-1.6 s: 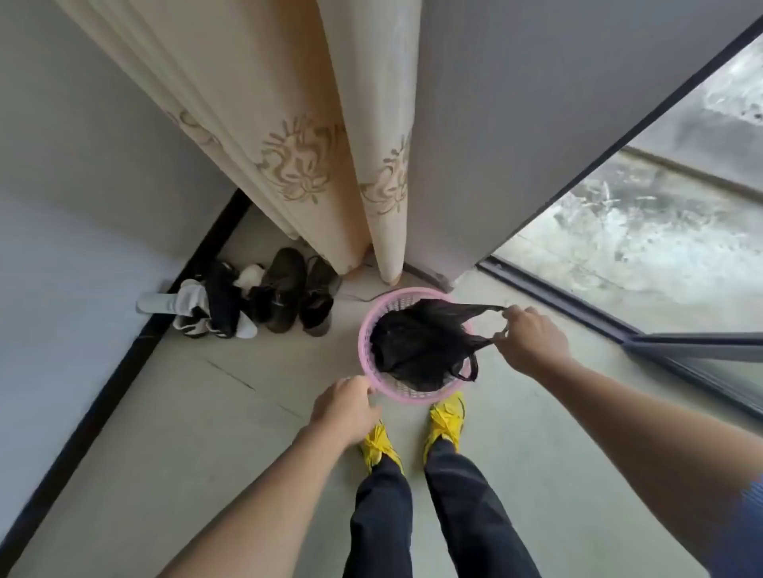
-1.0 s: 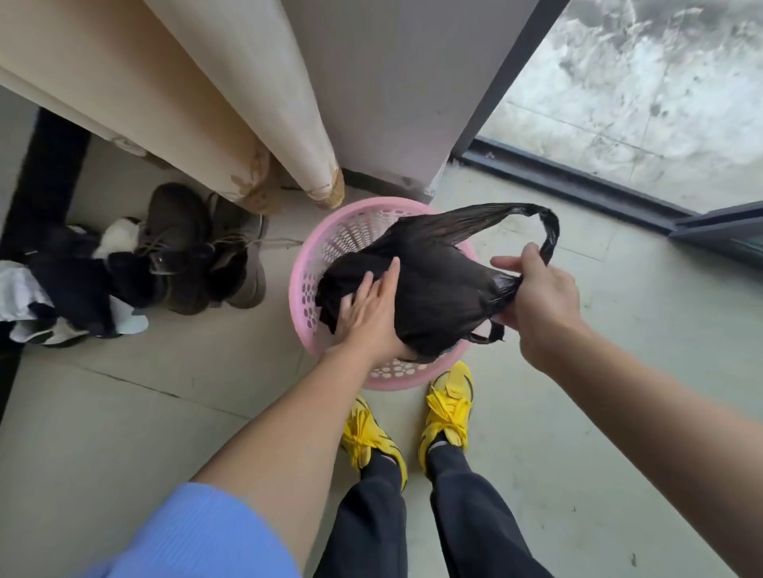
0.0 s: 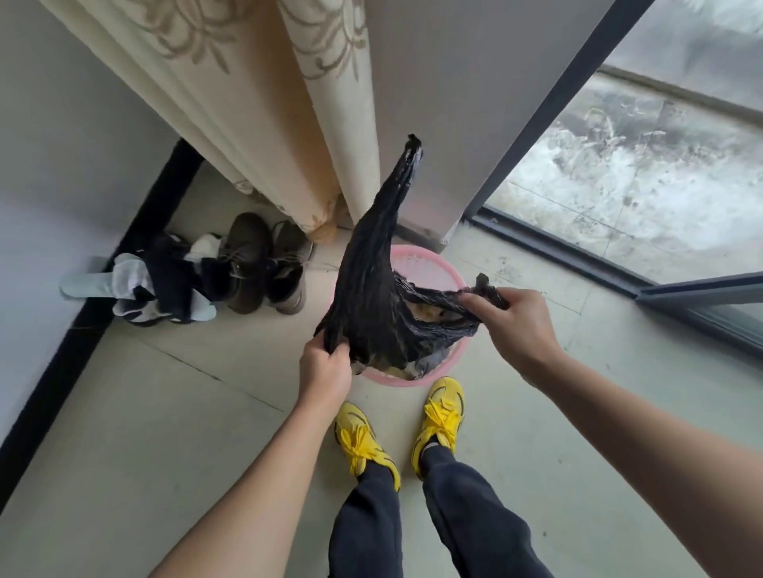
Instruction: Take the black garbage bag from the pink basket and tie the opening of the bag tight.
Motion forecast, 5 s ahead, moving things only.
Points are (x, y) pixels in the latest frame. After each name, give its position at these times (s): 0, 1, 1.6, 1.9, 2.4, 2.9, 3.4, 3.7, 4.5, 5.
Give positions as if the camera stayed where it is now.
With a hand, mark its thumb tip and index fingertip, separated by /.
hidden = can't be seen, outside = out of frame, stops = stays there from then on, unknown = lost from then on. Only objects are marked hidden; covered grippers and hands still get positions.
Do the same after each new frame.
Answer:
black plastic garbage bag: (384, 319) outside (354, 491) (361, 495) (359, 495) (373, 495) (386, 500) (384, 505) stops
left hand: (342, 341)/(343, 327) outside (295, 460)/(297, 464) (319, 463)/(322, 443) (316, 471)/(325, 457) (333, 465)/(341, 477) (380, 481)/(377, 500) (360, 477)/(362, 470) (361, 477)/(356, 492) (384, 497)/(373, 510)
right hand: (464, 291)/(476, 321) (438, 542)/outside (416, 418)/(412, 427) (411, 446)/(426, 431) (388, 457)/(376, 456) (405, 459)/(391, 466) (403, 453)/(403, 460) (379, 490)/(381, 483) (378, 484)/(383, 481) (390, 458)/(394, 449)

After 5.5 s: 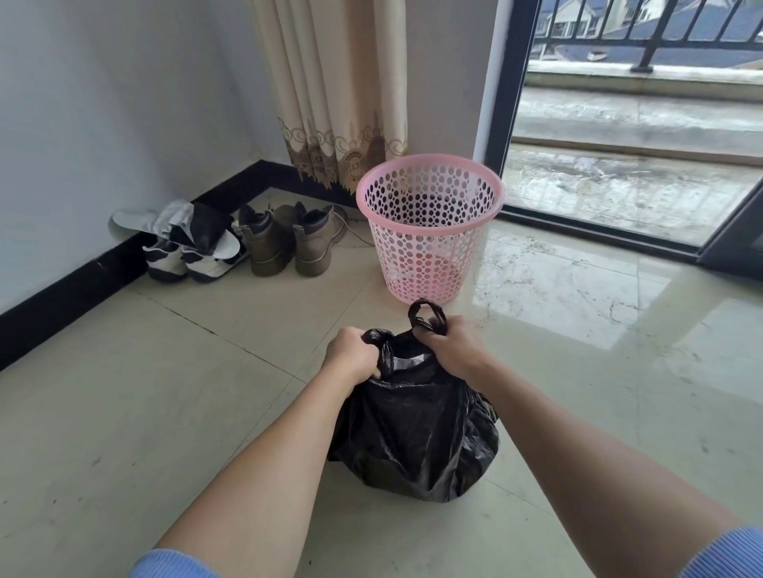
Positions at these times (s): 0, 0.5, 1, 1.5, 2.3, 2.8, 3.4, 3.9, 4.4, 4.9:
black plastic garbage bag: (414, 423) (409, 405) (409, 407) (419, 391) (411, 402) (424, 389) (416, 426) (406, 417) (410, 419) (400, 421)
left hand: (369, 353)/(377, 356) (376, 346)/(388, 328) (380, 329)/(355, 350) (329, 300)/(314, 318) (400, 358)/(392, 366) (362, 304)/(359, 313) (362, 311)/(350, 325) (337, 325)/(341, 317) (403, 365)/(408, 355) (414, 364)/(417, 360)
right hand: (416, 327)/(419, 340) (430, 301)/(425, 305) (490, 299)/(478, 302) (523, 327)/(512, 320) (432, 310)/(429, 324) (438, 310)/(443, 330) (378, 353)/(389, 367) (424, 340)/(422, 351) (424, 330)/(417, 338) (441, 346)/(442, 340)

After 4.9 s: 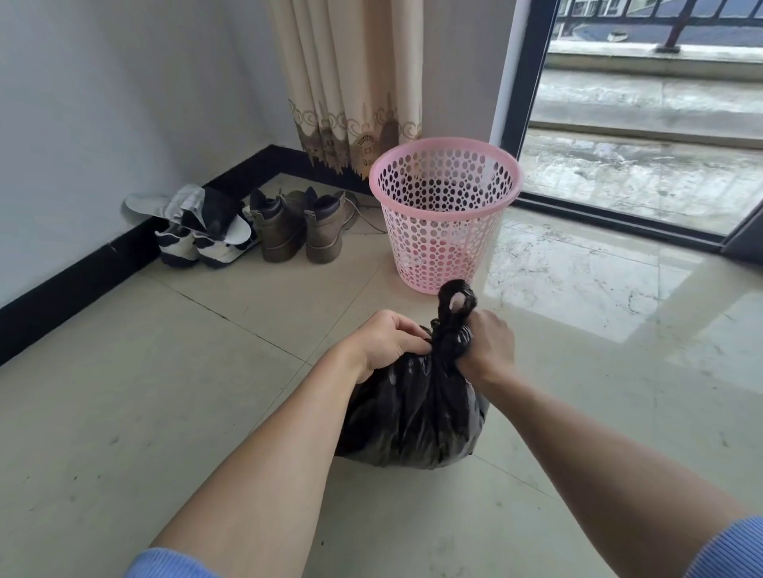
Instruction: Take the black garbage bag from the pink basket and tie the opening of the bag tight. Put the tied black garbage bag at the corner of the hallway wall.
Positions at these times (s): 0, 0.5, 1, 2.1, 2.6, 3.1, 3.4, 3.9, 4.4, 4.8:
black plastic garbage bag: (414, 408) (419, 413) (434, 428) (423, 407) (420, 402) (635, 536) hidden hidden hidden hidden
left hand: (429, 351)/(432, 347) (420, 340)/(409, 347) (421, 362)/(429, 354) (410, 348)/(408, 342) (348, 388)/(353, 387) (387, 502)/(403, 505) unknown
right hand: (455, 333)/(456, 327) (481, 314)/(481, 326) (485, 334)/(481, 341) (456, 317)/(470, 321) (437, 378)/(476, 395) (650, 458)/outside unknown

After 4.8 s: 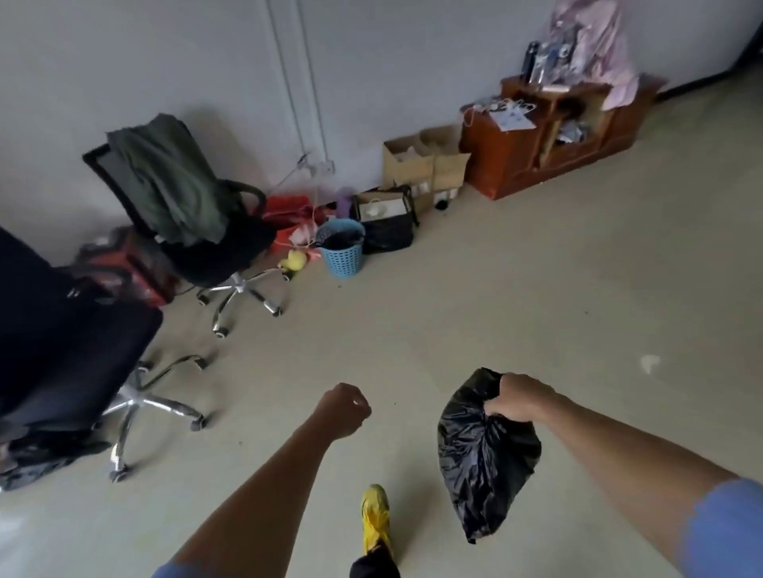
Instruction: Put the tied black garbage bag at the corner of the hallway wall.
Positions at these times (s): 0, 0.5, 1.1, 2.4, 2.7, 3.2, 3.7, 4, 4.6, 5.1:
black plastic garbage bag: (486, 453) (539, 328) (625, 257) (739, 138) (752, 126) outside outside outside outside outside
left hand: (362, 414)/(367, 419) (462, 227)/(462, 231) (566, 144)/(564, 150) (706, 58)/(704, 60) (724, 46)/(722, 49) (749, 27)/(745, 31) (755, 15)/(754, 15) (761, 4)/(759, 6) outside outside
right hand: (492, 415)/(513, 403) (565, 259)/(591, 255) (643, 173)/(665, 170) outside outside outside outside outside outside outside

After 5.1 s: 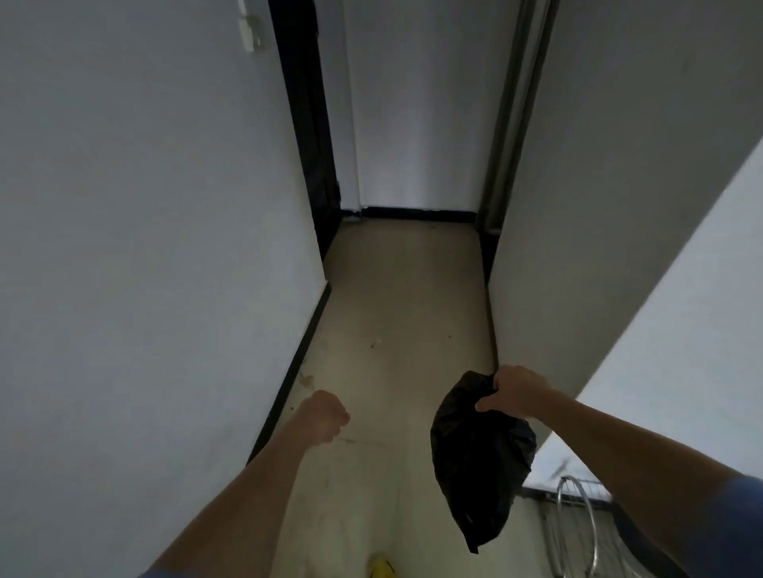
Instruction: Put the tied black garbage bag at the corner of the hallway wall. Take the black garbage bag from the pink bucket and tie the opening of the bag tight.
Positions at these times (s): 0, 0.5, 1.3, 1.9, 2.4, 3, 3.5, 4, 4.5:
black plastic garbage bag: (480, 459) (445, 339) (393, 278) (354, 307) (347, 325) (348, 325) (348, 325) hidden hidden
left hand: (346, 420)/(343, 424) (349, 283)/(347, 282) (333, 237)/(334, 237) (332, 280)/(334, 282) (334, 304)/(334, 307) (336, 252)/(336, 255) (335, 241)/(332, 248) (383, 322)/(382, 334) (511, 526)/(517, 545)
right hand: (470, 406)/(496, 394) (429, 273)/(446, 268) (377, 222)/(381, 221) (344, 266)/(349, 264) (344, 288)/(341, 288) (346, 240)/(346, 243) (323, 220)/(321, 226) (295, 284)/(287, 298) (322, 532)/(312, 569)

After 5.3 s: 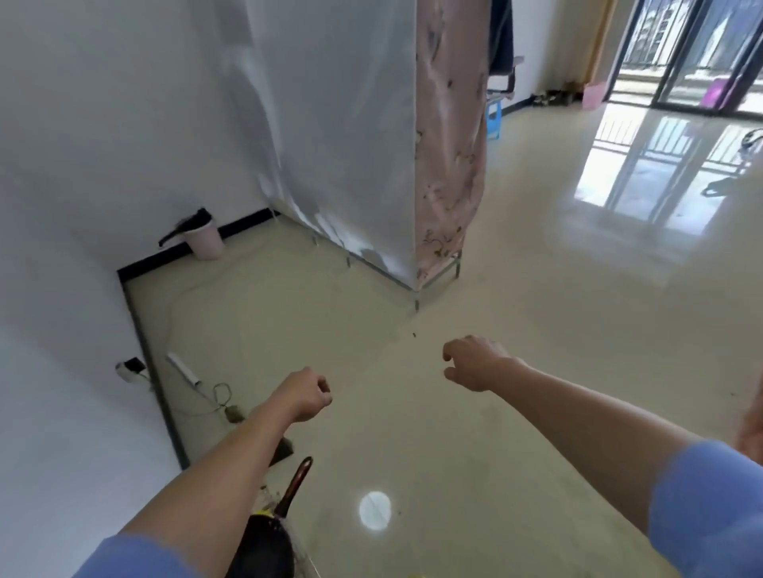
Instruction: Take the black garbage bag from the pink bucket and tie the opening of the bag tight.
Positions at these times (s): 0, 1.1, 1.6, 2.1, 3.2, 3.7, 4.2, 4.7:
black plastic garbage bag: (193, 222) (193, 222) (193, 222) (193, 222) (193, 222) (191, 221) (188, 220) (177, 199)
left hand: (328, 395)/(326, 397) (202, 218)/(200, 223) (173, 179)/(172, 183) (159, 163)/(158, 166) (156, 191)/(158, 194) (177, 230)/(180, 232) (174, 227)/(176, 229) (165, 206)/(166, 209)
right hand: (449, 366)/(448, 358) (255, 194)/(255, 195) (220, 164)/(222, 165) (200, 151)/(202, 153) (179, 187)/(181, 190) (191, 227)/(182, 225) (186, 216)/(188, 216) (176, 193)/(179, 196)

